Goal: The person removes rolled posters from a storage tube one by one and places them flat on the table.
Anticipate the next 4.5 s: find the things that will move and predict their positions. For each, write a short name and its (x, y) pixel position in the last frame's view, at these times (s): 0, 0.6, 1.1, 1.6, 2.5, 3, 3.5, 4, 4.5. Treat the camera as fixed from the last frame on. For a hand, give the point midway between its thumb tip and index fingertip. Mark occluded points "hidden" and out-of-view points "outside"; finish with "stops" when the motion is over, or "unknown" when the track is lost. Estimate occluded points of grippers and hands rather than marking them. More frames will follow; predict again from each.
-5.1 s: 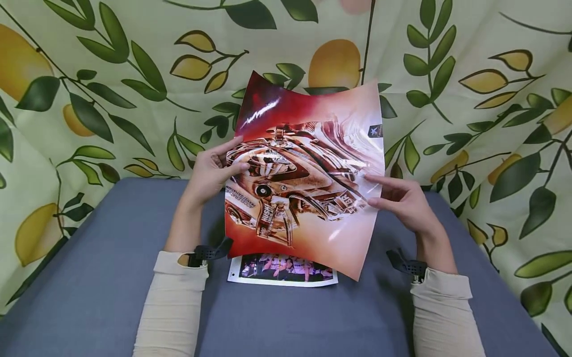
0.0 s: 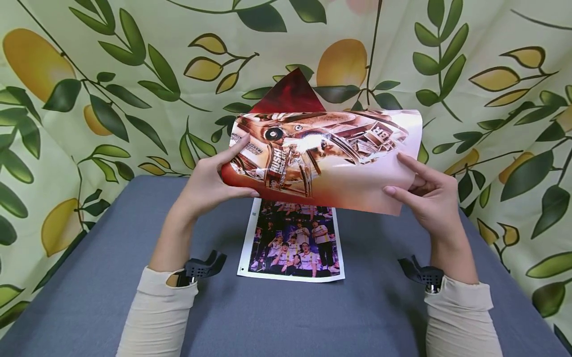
red artwork poster with white back: (322, 147) (316, 154) (315, 163) (309, 171) (302, 169) (304, 175) stops
left hand: (255, 165) (256, 164) (261, 178) (262, 186) (251, 190) (256, 195) stops
right hand: (398, 172) (388, 164) (376, 178) (362, 190) (349, 197) (353, 202) (352, 197) (356, 197) (359, 196)

